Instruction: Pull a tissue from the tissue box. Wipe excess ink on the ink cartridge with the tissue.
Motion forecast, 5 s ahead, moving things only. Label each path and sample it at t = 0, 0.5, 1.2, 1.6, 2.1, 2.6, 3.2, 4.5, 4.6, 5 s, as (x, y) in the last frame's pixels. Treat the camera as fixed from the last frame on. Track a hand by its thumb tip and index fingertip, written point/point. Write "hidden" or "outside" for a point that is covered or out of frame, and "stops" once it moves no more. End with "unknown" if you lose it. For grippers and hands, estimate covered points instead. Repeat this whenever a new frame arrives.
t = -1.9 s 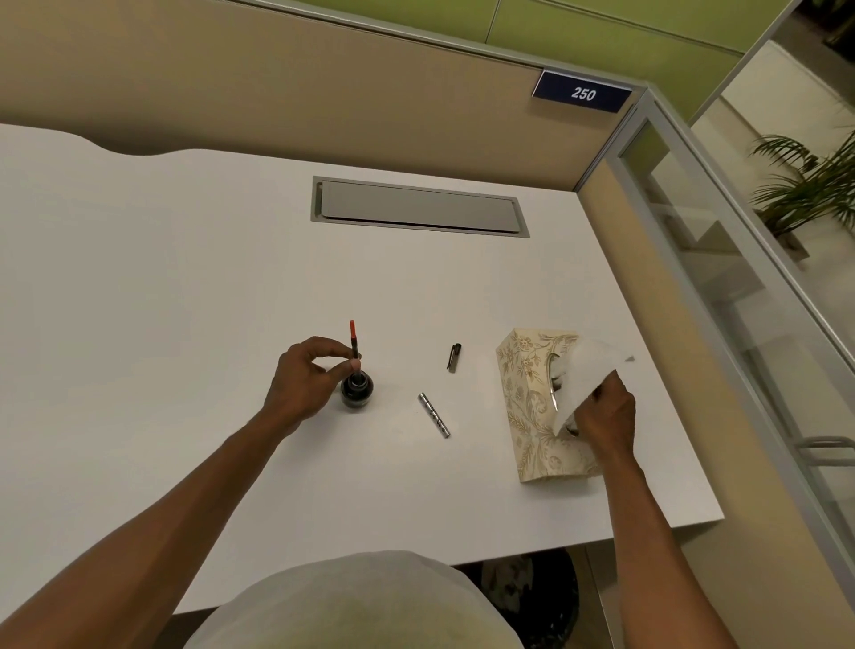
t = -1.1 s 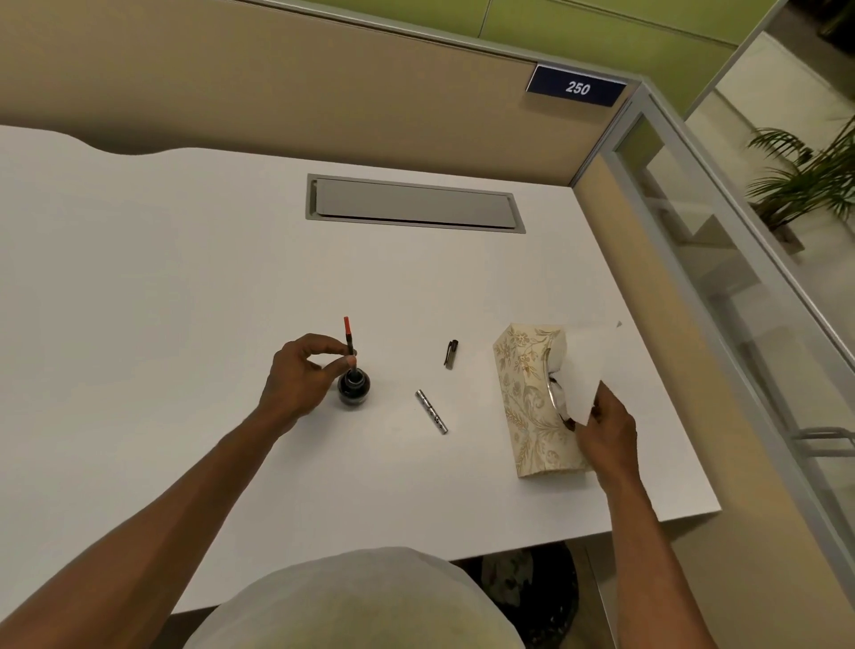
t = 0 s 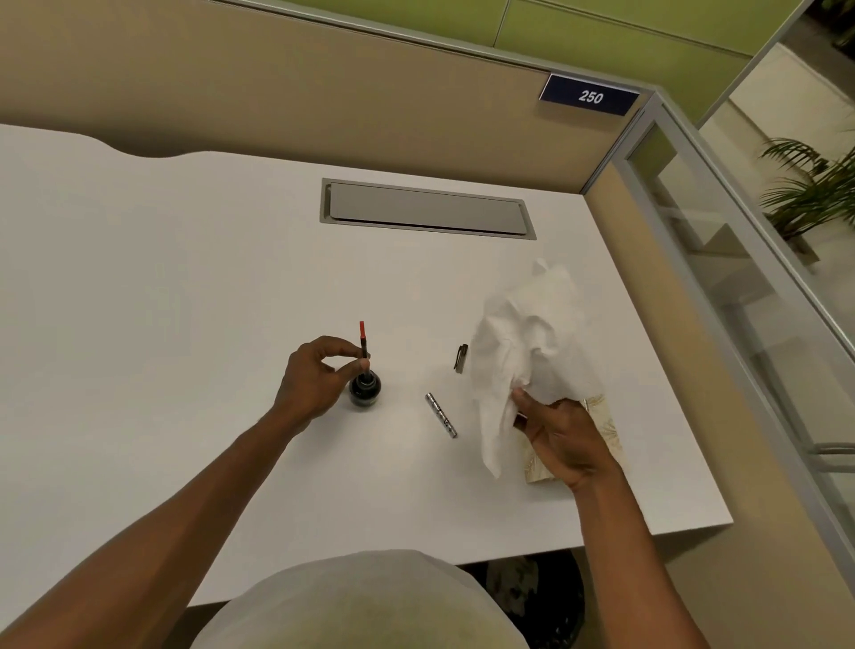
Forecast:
white tissue: (526, 348) (442, 408) (430, 393) (424, 392) (453, 364) (442, 392) (434, 390) (422, 393) (423, 393) (417, 386)
left hand: (367, 362)/(364, 356) (368, 363)/(365, 357) (368, 362)/(366, 357) (366, 361)/(363, 355) (367, 355)/(363, 352) (367, 354)/(362, 349) (365, 354)/(361, 350) (366, 356)/(361, 350) (366, 355)/(361, 351) (358, 345)/(356, 345)
right hand: (515, 388)/(508, 361) (476, 405)/(523, 389) (434, 435)/(435, 401) (437, 408)/(433, 396) (487, 344)/(478, 322) (449, 379)/(452, 372) (441, 398)/(458, 376) (442, 406)/(444, 371) (444, 405)/(439, 386) (438, 388)/(444, 385)

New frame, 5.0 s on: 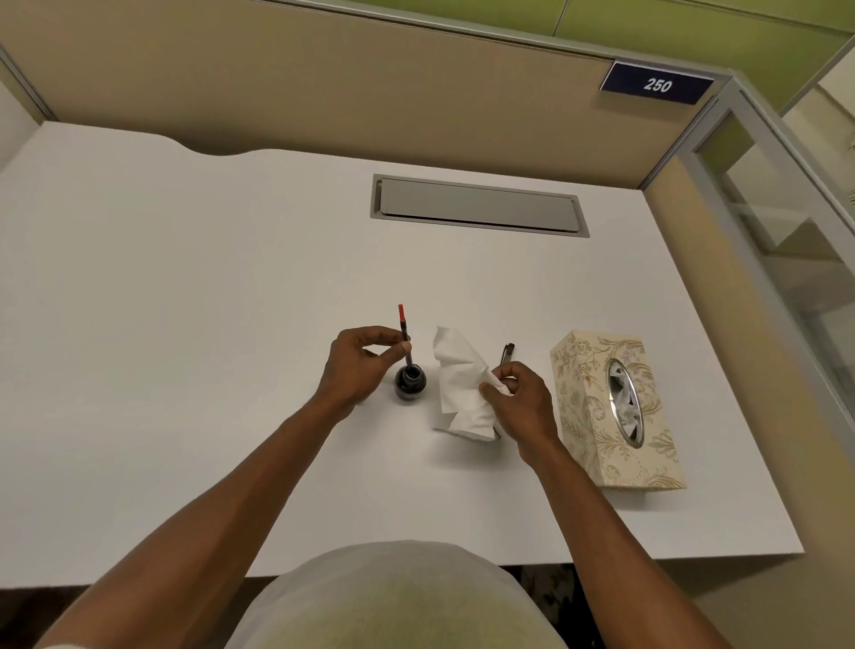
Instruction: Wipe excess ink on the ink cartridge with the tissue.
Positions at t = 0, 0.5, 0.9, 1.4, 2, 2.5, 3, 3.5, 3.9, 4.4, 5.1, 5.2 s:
white tissue: (464, 384) (467, 384) (463, 384) (465, 400) (450, 378) (453, 384) (442, 376) (428, 375) (422, 371) (421, 349) (434, 316) (431, 321)
ink cartridge with nib and red end: (405, 335) (398, 329) (394, 331) (387, 327) (411, 323) (419, 321) (422, 323) (422, 320) (421, 312) (443, 298) (477, 302) (473, 311)
left hand: (407, 341)/(405, 340) (400, 335)/(399, 326) (398, 338)/(396, 331) (393, 334)/(389, 329) (416, 330)/(414, 323) (425, 328)/(420, 323) (428, 330)/(424, 325) (427, 325)/(424, 321) (426, 325)/(425, 318) (396, 307)/(404, 295) (436, 362)/(427, 309) (433, 353)/(424, 304)
right hand: (485, 388)/(491, 384) (494, 395)/(485, 353) (489, 384)/(482, 375) (468, 389)/(475, 361) (462, 360)/(467, 350) (464, 361)/(464, 366) (458, 356)/(456, 359) (449, 348)/(444, 353) (433, 356)/(433, 340) (439, 340)/(435, 330) (439, 324)/(443, 317) (434, 329)/(436, 322)

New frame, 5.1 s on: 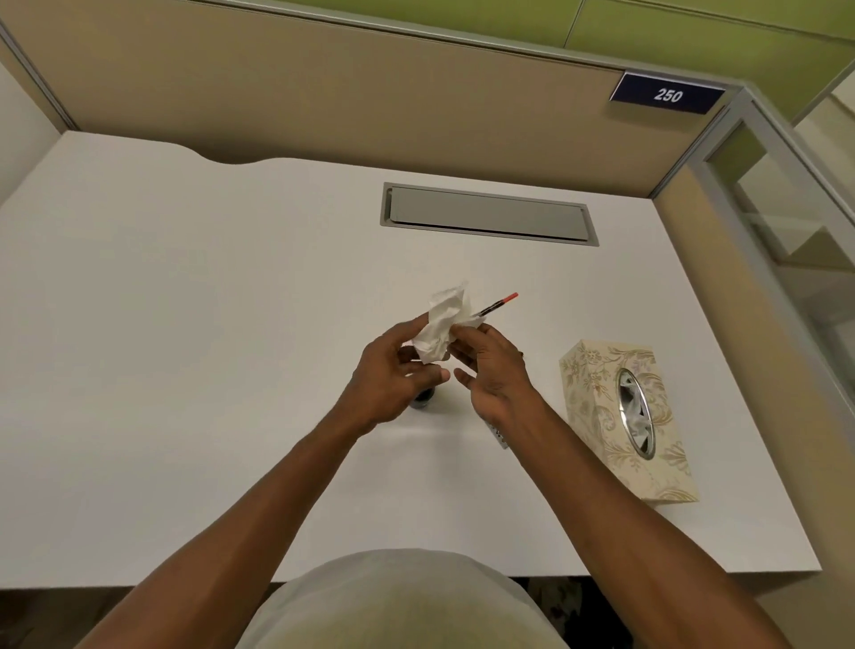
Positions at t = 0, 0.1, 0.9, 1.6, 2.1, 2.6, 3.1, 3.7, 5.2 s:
white tissue: (444, 324) (441, 329) (456, 332) (440, 335) (432, 336) (447, 357) (455, 352) (458, 350) (453, 345)
ink cartridge with nib and red end: (486, 310) (482, 319) (487, 340) (477, 338) (499, 326) (486, 347) (490, 349) (489, 356) (495, 349)
left hand: (445, 370)/(437, 317) (442, 361)/(433, 312) (440, 337)/(445, 347) (433, 347)/(431, 341) (425, 346)/(419, 326) (438, 364)/(441, 353) (445, 361)/(445, 346) (448, 354)/(450, 346) (458, 337)/(449, 333)
right hand: (449, 332)/(453, 325) (444, 336)/(445, 329) (477, 315)/(465, 339) (468, 333)/(473, 337) (506, 322)/(505, 322) (494, 344)/(492, 345) (497, 349)/(495, 347) (495, 352)/(493, 356) (502, 348)/(500, 346)

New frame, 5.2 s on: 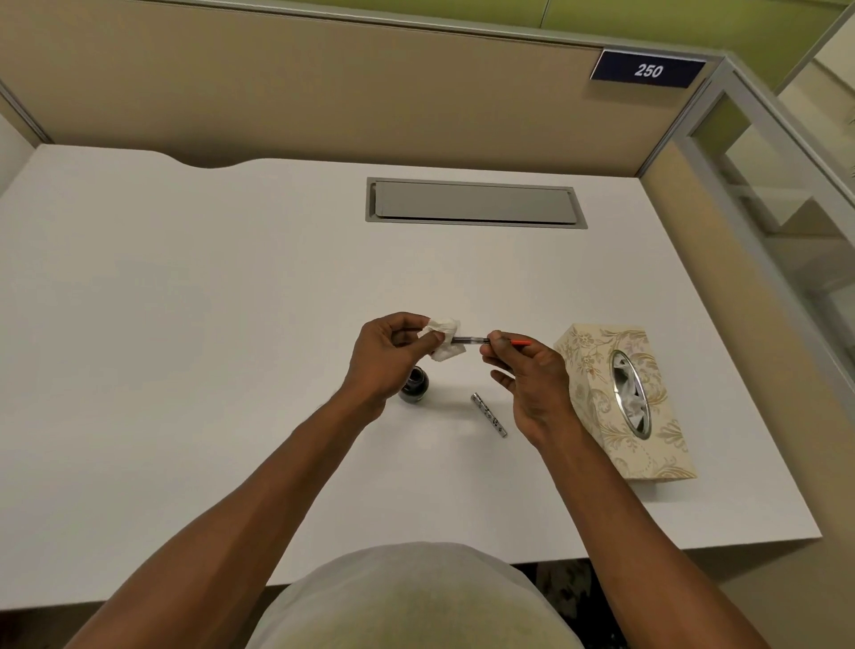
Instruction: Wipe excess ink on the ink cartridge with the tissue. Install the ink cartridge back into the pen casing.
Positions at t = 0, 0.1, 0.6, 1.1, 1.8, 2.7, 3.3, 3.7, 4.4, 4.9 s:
white tissue: (442, 339) (438, 336) (447, 348) (449, 346) (447, 346) (432, 327) (427, 331) (433, 328) (445, 339) (449, 341)
ink cartridge with nib and red end: (485, 340) (492, 336) (481, 329) (461, 340) (443, 338) (426, 317) (422, 321) (426, 318) (425, 324) (427, 327)
silver patterned pen casing: (489, 415) (489, 415) (489, 415) (489, 415) (489, 415) (489, 415) (497, 386) (498, 345) (487, 340) (486, 340)
left hand: (446, 330)/(438, 326) (438, 324)/(416, 316) (444, 340)/(433, 342) (438, 336)/(447, 333) (444, 342)/(444, 339) (418, 313)/(417, 328) (413, 317)/(414, 326) (419, 314)/(420, 322) (433, 324)/(432, 329) (438, 327)/(437, 332)
right hand: (492, 338)/(490, 336) (500, 331)/(499, 334) (489, 330)/(486, 330) (462, 353)/(472, 348) (453, 356)/(461, 351) (504, 398)/(509, 403) (497, 400)/(501, 401) (498, 357)/(501, 351) (491, 347)/(498, 334) (487, 352)/(493, 340)

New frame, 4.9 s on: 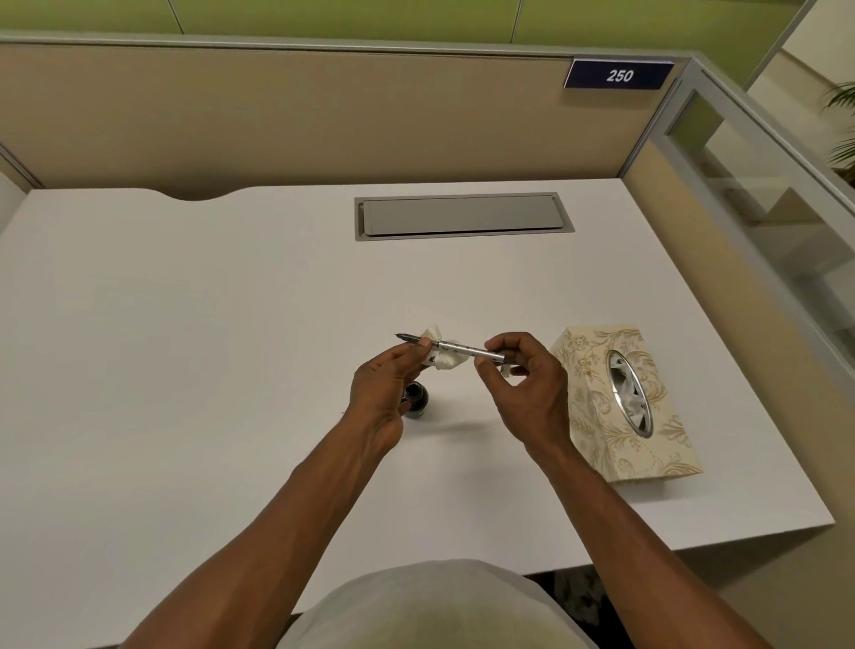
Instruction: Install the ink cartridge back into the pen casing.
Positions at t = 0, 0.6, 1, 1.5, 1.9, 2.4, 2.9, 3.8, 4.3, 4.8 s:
right hand: (481, 362)/(486, 350) (480, 359)/(483, 350) (482, 343)/(479, 354) (485, 339)/(485, 360) (488, 345)/(487, 351) (482, 347)/(487, 348) (483, 343)/(486, 358) (479, 353)/(487, 364) (476, 360)/(487, 364) (484, 345)/(475, 372)

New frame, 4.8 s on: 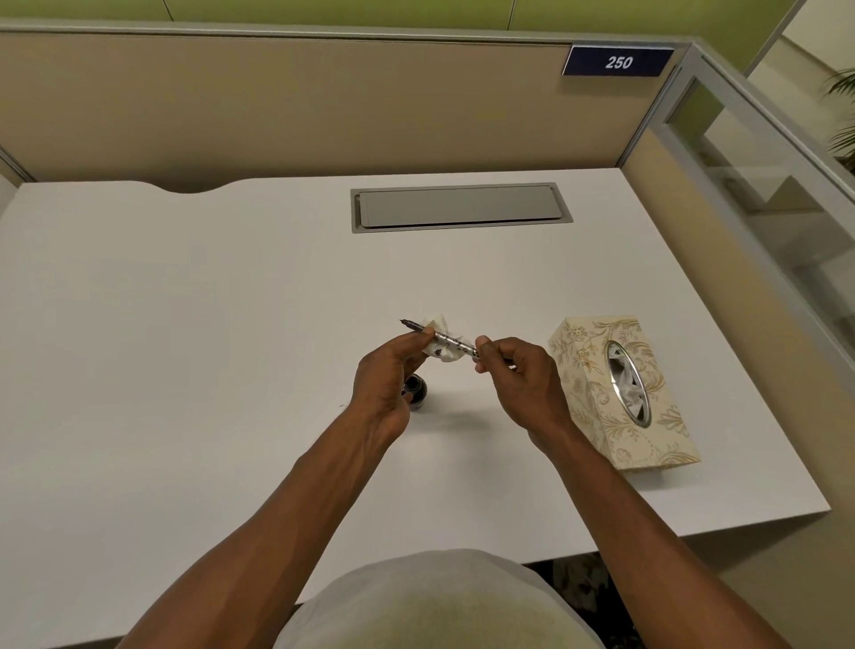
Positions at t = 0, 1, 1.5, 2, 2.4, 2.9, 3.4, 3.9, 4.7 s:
white tissue: (444, 344) (441, 331) (436, 327) (435, 334) (432, 344) (425, 340) (418, 342) (425, 347) (406, 355)
ink cartridge with nib and red end: (425, 329) (445, 327) (439, 338) (444, 329) (439, 329) (445, 340) (439, 343) (446, 350) (491, 347)
silver patterned pen casing: (470, 351) (479, 357) (479, 362) (479, 361) (476, 370) (475, 372) (472, 374) (477, 379) (508, 385)
left hand: (435, 330)/(439, 335) (430, 347)/(426, 319) (421, 348)/(427, 312) (425, 337)/(427, 314) (431, 329)/(434, 311) (420, 326)/(427, 317) (413, 324)/(416, 320) (423, 330)/(428, 323) (398, 346)/(398, 329)
right hand: (482, 337)/(474, 364) (495, 355)/(485, 382) (497, 354)/(486, 386) (498, 353)/(487, 396) (488, 360)/(490, 404) (489, 365)/(489, 405) (490, 368)/(488, 407) (493, 373)/(487, 413) (519, 403)/(507, 398)

